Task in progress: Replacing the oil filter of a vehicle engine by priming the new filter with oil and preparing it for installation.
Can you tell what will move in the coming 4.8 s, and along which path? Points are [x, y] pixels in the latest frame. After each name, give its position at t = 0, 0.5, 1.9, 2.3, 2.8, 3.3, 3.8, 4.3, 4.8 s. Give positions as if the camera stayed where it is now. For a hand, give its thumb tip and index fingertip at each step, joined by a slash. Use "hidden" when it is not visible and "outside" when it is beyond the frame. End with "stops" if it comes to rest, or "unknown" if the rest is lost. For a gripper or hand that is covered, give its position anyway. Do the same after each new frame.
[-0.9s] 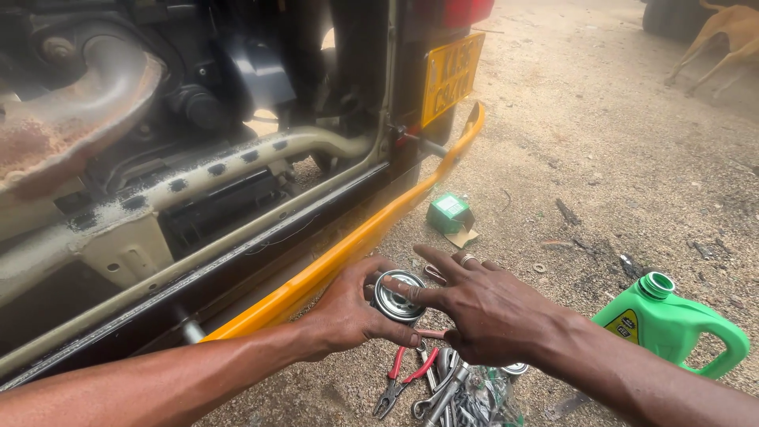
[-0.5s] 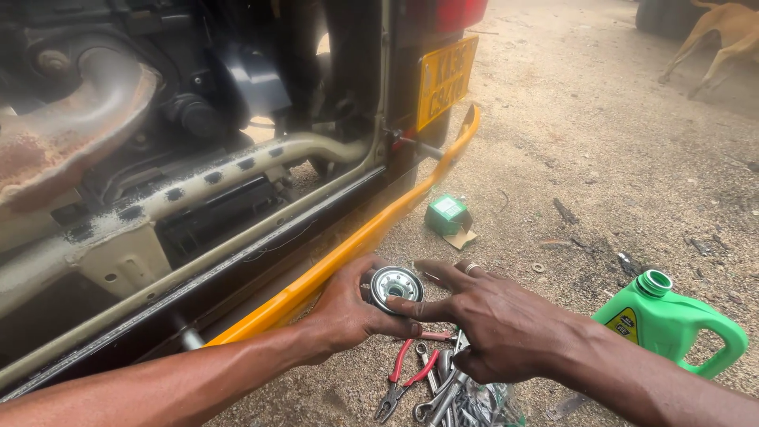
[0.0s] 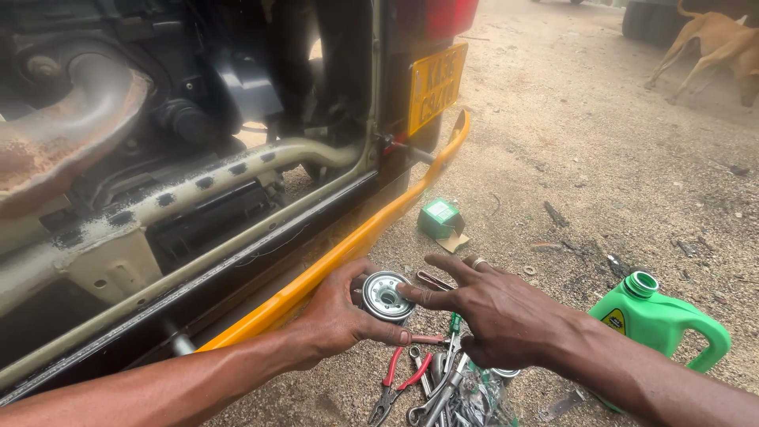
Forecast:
black oil filter with silver face: [387, 297] [390, 306] [394, 313] [393, 324] [391, 326] [395, 323] [396, 323] [389, 319] [381, 313]
left hand: [403, 344]/[396, 287] [404, 355]/[399, 300] [404, 357]/[398, 300] [395, 371]/[402, 314] [393, 374]/[397, 311] [398, 372]/[400, 310] [397, 371]/[398, 311] [391, 367]/[391, 307] [383, 364]/[378, 275]
right hand: [484, 335]/[395, 293] [468, 334]/[391, 297] [488, 351]/[399, 308] [480, 327]/[394, 299] [488, 332]/[397, 300] [471, 343]/[392, 299] [488, 357]/[395, 342] [461, 358]/[371, 330] [507, 348]/[459, 308]

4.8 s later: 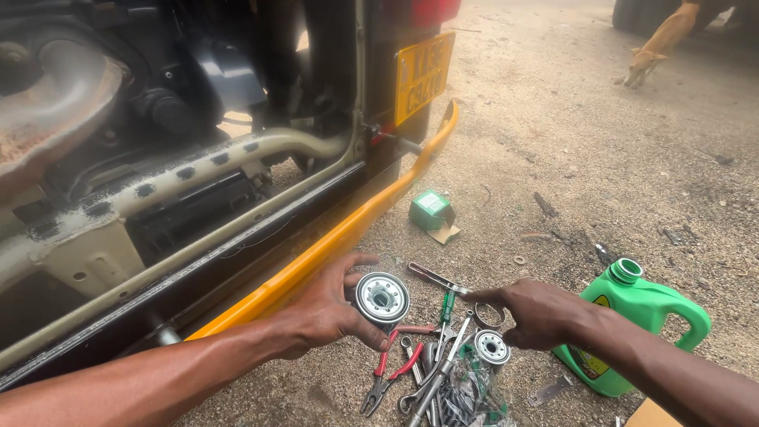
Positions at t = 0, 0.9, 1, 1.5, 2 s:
black oil filter with silver face: [381, 298] [393, 326] [392, 336] [356, 340] [352, 344]
dark grey rag: hidden hidden hidden [503, 313] [400, 289]
left hand: [382, 347]/[378, 262] [380, 373]/[403, 273] [375, 378]/[403, 275] [340, 392]/[359, 268] [326, 386]/[371, 298]

